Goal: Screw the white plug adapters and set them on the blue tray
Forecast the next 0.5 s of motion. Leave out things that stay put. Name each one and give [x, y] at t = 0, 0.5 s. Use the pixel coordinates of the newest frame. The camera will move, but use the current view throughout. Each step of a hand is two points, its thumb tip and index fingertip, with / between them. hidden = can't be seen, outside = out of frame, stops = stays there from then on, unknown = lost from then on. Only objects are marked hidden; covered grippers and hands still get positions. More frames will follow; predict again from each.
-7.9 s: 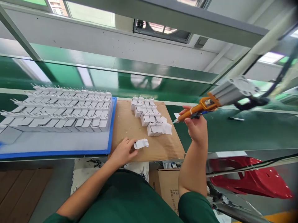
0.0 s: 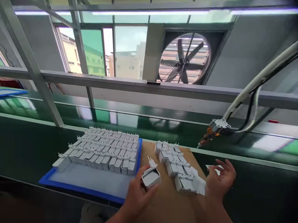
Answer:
white plug adapter: [151, 176] [132, 174]
left hand: [155, 179]/[150, 165] [139, 174]/[125, 161]
right hand: [209, 166]/[224, 160] [146, 179]/[143, 168]

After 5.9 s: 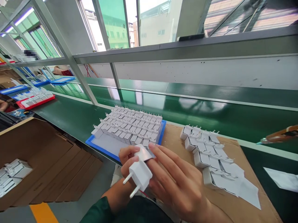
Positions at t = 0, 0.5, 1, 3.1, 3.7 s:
white plug adapter: [141, 168] [141, 170] [145, 160] [143, 163] [144, 160]
right hand: [149, 176]/[146, 160] [150, 182]/[148, 165] [157, 171]/[153, 156] [152, 172]/[150, 160] [171, 166]/[171, 163]

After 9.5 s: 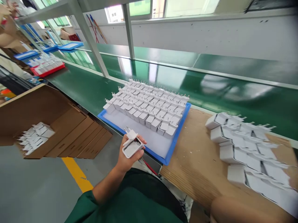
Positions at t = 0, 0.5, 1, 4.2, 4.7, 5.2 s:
white plug adapter: [132, 145] [131, 141] [138, 141] hidden hidden outside
left hand: [143, 150]/[137, 139] [141, 145]/[135, 136] [148, 146]/[142, 137] unknown

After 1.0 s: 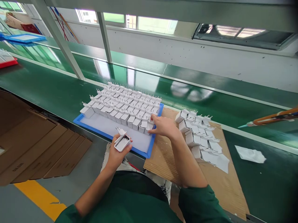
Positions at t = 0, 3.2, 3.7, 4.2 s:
white plug adapter: [122, 141] hidden hidden outside

